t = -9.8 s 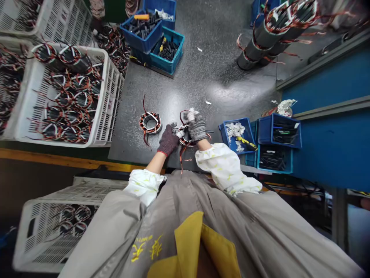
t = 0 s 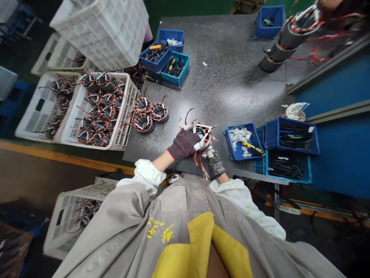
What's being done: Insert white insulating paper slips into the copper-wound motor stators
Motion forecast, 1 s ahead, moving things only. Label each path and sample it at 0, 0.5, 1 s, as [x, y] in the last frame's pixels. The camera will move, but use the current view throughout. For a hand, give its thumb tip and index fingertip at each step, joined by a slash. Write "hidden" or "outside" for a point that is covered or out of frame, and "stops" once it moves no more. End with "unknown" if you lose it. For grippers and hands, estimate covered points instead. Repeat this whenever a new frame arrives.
left hand: [202, 141]/[202, 139] [205, 146]/[207, 140] [186, 138]/[183, 131]

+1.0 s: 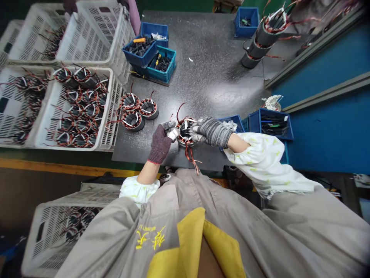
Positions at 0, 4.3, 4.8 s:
copper-wound motor stator: [187, 130] [195, 127] [195, 127]
left hand: [177, 132]/[174, 126] [264, 201]/[255, 195] [243, 135]/[244, 126]

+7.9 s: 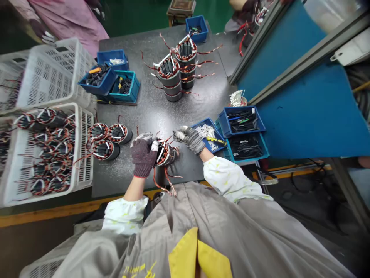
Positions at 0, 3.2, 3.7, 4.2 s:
copper-wound motor stator: [161, 152] hidden [126, 155] [126, 155]
thin black sleeve: hidden hidden [194, 143] [176, 140]

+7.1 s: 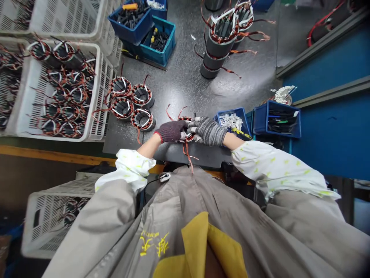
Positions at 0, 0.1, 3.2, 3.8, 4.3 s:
copper-wound motor stator: [186, 130] [184, 130] [183, 121] [165, 100] [165, 100]
left hand: [187, 135]/[187, 129] [182, 128]/[183, 121] [188, 129]/[186, 123] [178, 129]/[180, 121] [176, 130]/[174, 124]
right hand: [190, 139]/[187, 134] [186, 139]/[187, 135] [215, 110]/[211, 118] [188, 137]/[187, 136] unknown

